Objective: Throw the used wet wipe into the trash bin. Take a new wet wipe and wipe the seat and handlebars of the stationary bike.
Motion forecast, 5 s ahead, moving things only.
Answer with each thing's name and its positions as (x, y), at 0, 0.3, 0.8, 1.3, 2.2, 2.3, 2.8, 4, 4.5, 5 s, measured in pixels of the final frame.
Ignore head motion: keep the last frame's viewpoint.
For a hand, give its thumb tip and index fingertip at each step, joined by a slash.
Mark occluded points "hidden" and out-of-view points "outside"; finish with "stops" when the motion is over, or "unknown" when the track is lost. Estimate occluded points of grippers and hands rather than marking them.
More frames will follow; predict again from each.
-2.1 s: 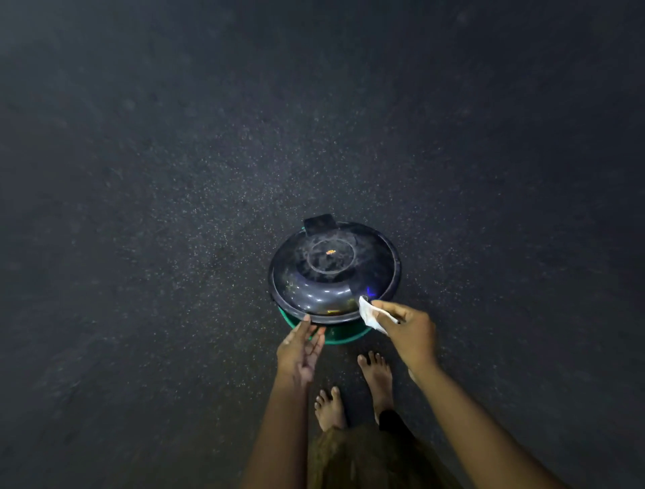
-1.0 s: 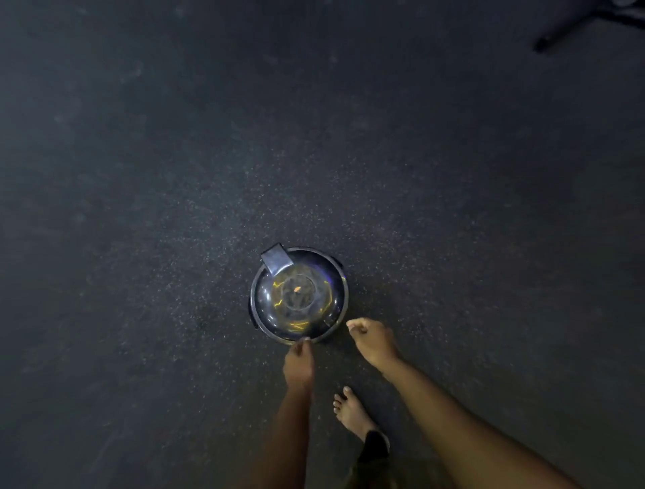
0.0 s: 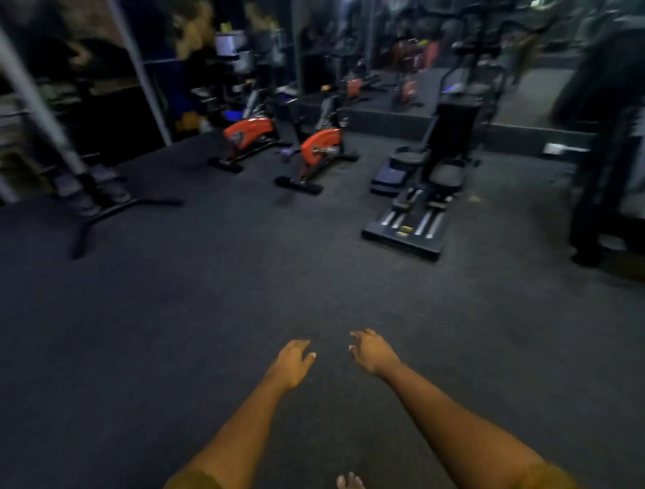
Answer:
left hand: (311, 352)/(304, 339) (462, 337)/(451, 320) outside outside outside outside outside outside outside outside
right hand: (349, 342)/(350, 327) (533, 349)/(532, 339) outside outside outside outside outside outside outside outside

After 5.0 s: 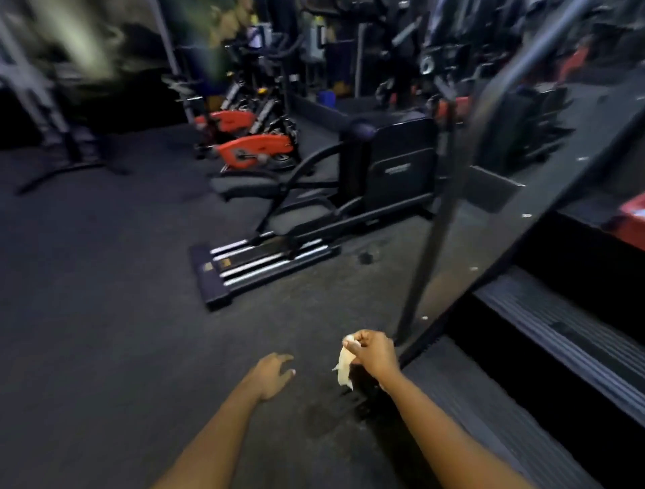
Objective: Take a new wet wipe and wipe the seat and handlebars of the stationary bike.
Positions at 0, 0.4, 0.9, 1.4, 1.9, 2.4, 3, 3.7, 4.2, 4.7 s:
white wet wipe: (346, 363) (168, 344) (88, 243) (76, 188) (103, 154) (116, 128) (159, 104) (179, 99) (181, 97) (180, 91)
left hand: (295, 364)/(293, 350) (114, 369)/(112, 362) (36, 258)/(34, 257) (37, 196)/(38, 196) (83, 158)/(87, 159) (108, 129)/(113, 130) (158, 100)/(160, 101) (178, 96)/(179, 91) (179, 96)/(181, 93) (173, 89)/(174, 88)
right hand: (346, 342)/(349, 347) (157, 326)/(160, 330) (73, 223)/(77, 226) (67, 174)/(70, 176) (99, 141)/(100, 143) (115, 118)/(117, 121) (162, 98)/(164, 100) (182, 96)/(183, 92) (180, 94)/(180, 93) (178, 87)/(178, 86)

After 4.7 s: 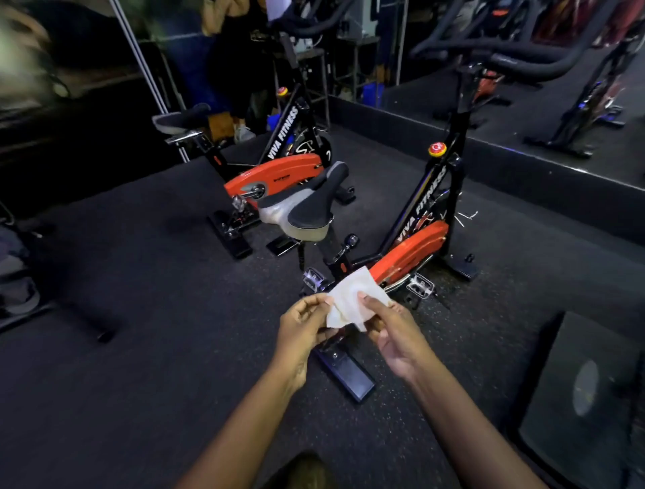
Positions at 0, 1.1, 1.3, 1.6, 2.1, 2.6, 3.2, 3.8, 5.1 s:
white wet wipe: (353, 299) (310, 252) (308, 255) (303, 232) (272, 188) (290, 196) (299, 178) (322, 163) (339, 160)
left hand: (325, 301)/(330, 296) (297, 230)/(308, 245) (299, 248)/(303, 246) (287, 223)/(288, 215) (252, 199)/(249, 197) (264, 198)/(265, 194) (291, 183)/(288, 181) (295, 187)/(293, 185) (298, 187)/(298, 182)
right hand: (358, 295)/(354, 289) (314, 250)/(306, 245) (316, 242)/(300, 240) (305, 227)/(302, 217) (280, 201)/(270, 185) (304, 193)/(288, 193) (313, 181)/(300, 179) (329, 172)/(322, 167) (351, 169)/(342, 160)

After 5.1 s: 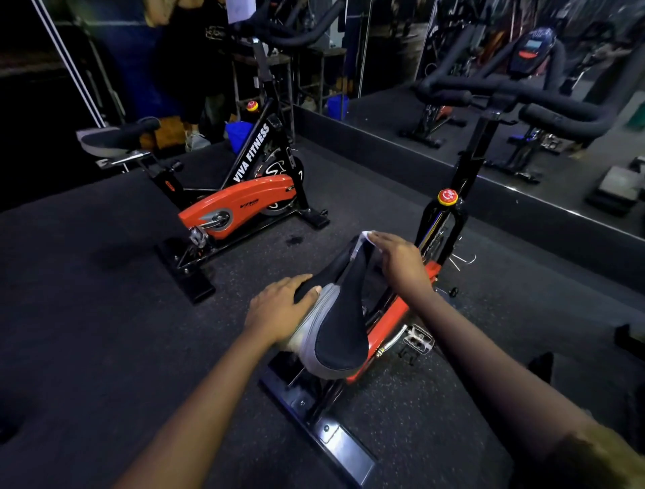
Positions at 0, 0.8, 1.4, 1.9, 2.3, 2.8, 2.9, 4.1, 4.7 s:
white wet wipe: (367, 237) (354, 283) (368, 287) (361, 311) (371, 285) (362, 339) (376, 326) (315, 263) (355, 232)
left hand: (318, 284)/(310, 268) (318, 285)/(309, 270) (330, 283)/(317, 258) (348, 297)/(338, 272) (348, 298)/(338, 273) (347, 298)/(337, 271) (350, 298)/(335, 267) (350, 295)/(314, 301) (349, 295)/(313, 297)
right hand: (386, 252)/(370, 235) (369, 302)/(350, 283) (384, 310)/(365, 284) (374, 339)/(358, 311) (381, 301)/(370, 275) (375, 354)/(363, 337) (391, 334)/(381, 313) (329, 246)/(307, 258) (367, 219)/(346, 232)

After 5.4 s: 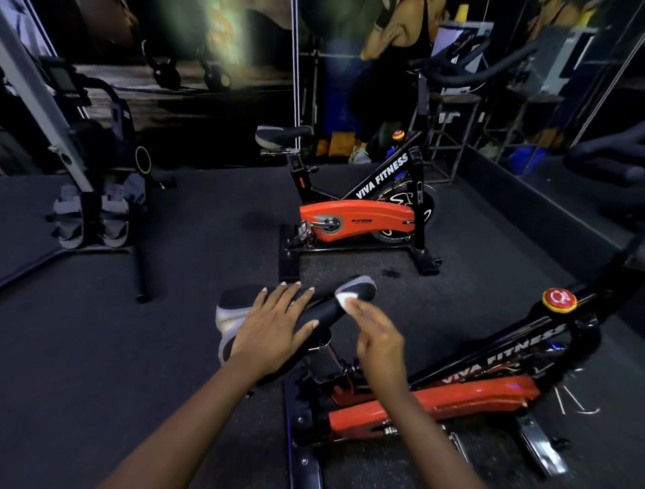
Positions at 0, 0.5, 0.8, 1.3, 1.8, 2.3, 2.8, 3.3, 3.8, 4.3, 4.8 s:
white wet wipe: (346, 299) (339, 311) (370, 305) (319, 331) (333, 306) (301, 370) (491, 392) outside outside outside outside
left hand: (319, 319)/(311, 284) (314, 320)/(311, 279) (304, 326)/(312, 281) (279, 337)/(307, 290) (275, 337)/(308, 289) (284, 337)/(306, 293) (407, 326)/(421, 287) outside outside outside outside
right hand: (370, 326)/(351, 299) (339, 346)/(334, 313) (370, 330)/(370, 302) (314, 365)/(317, 328) (327, 335)/(326, 307) (314, 407)/(308, 362) (499, 401)/(499, 380) outside outside outside outside

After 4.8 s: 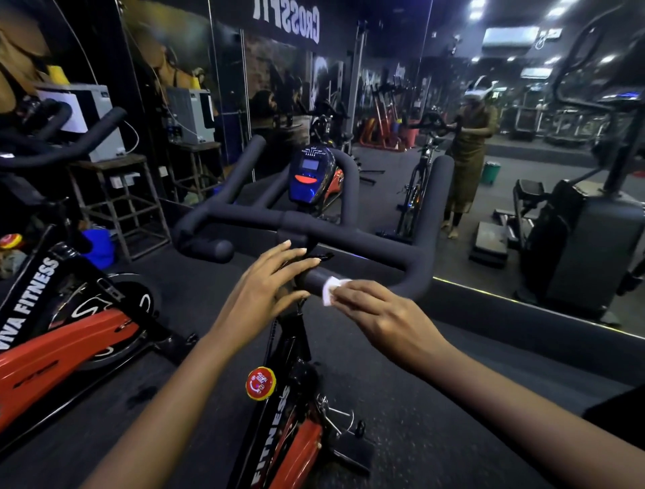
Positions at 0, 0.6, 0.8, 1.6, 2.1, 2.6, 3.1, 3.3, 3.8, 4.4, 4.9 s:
white wet wipe: (333, 290) (332, 270) (381, 284) (432, 254) (409, 238) (355, 237) (366, 231) (391, 240) (419, 236) (439, 193) (453, 177)
left hand: (308, 290)/(311, 255) (324, 290)/(323, 251) (353, 295)/(354, 261) (371, 301)/(364, 272) (380, 270)/(357, 246) (371, 265)/(345, 242) (376, 269)/(353, 247) (401, 265)/(372, 238) (433, 268)/(397, 234) (452, 258)/(417, 223) (464, 257)/(422, 220)
right hand: (345, 303)/(333, 300) (348, 273)/(326, 265) (406, 287)/(378, 281) (446, 276)/(431, 250) (427, 250)/(404, 233) (375, 236)/(355, 244) (376, 230)/(357, 228) (406, 235)/(386, 239) (439, 266)/(417, 240) (450, 216)/(441, 193) (464, 198)/(458, 174)

